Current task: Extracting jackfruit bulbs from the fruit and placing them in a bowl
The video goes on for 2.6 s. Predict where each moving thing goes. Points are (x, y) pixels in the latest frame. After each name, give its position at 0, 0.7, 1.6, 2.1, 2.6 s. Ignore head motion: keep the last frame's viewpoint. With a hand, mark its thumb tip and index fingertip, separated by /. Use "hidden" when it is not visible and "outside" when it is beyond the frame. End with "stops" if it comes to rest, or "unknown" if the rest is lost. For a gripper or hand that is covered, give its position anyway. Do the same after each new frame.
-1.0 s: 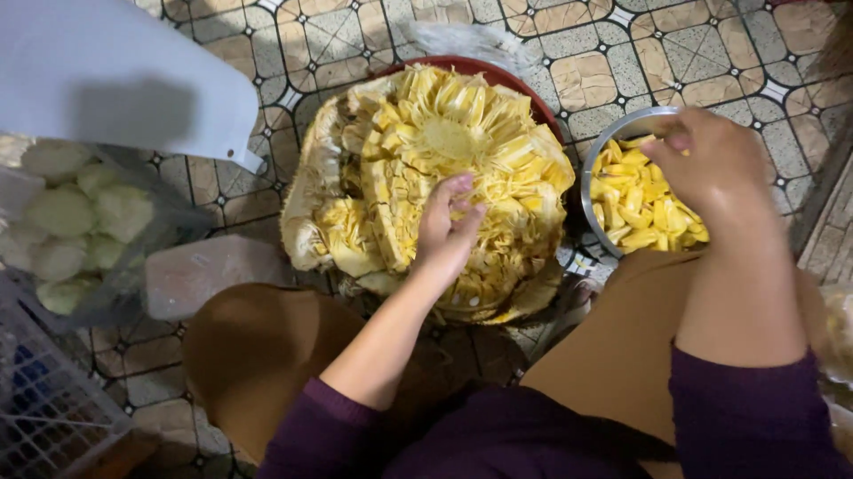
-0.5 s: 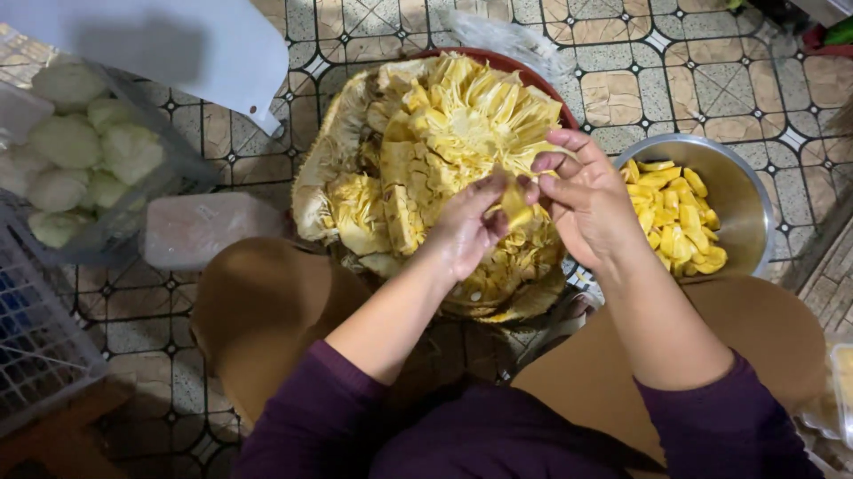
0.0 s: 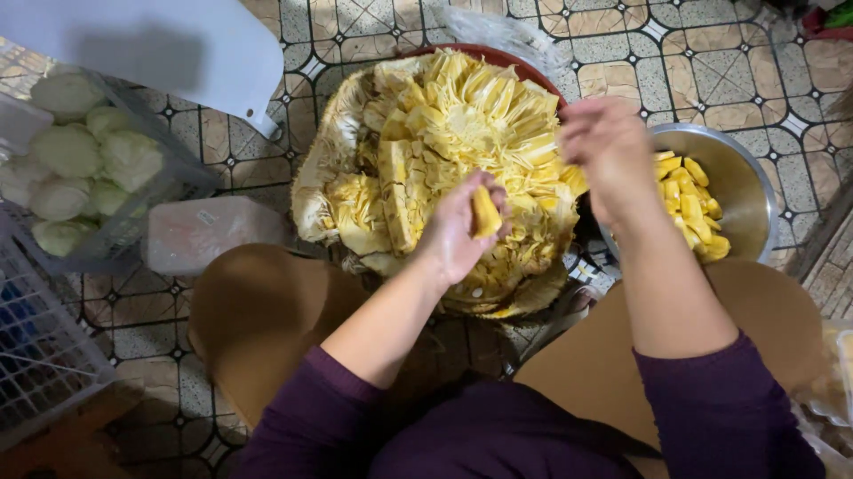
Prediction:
yellow jackfruit bulb: (486, 212) (462, 189) (451, 194) (471, 185) (561, 144)
left hand: (480, 172)/(493, 187) (444, 164)/(457, 172) (431, 163)/(450, 162) (441, 163)/(480, 164) (446, 161)/(452, 154)
right hand: (570, 142)/(574, 115) (479, 191)/(477, 192) (523, 174)/(517, 165) (465, 213)/(465, 172) (589, 163)/(573, 153)

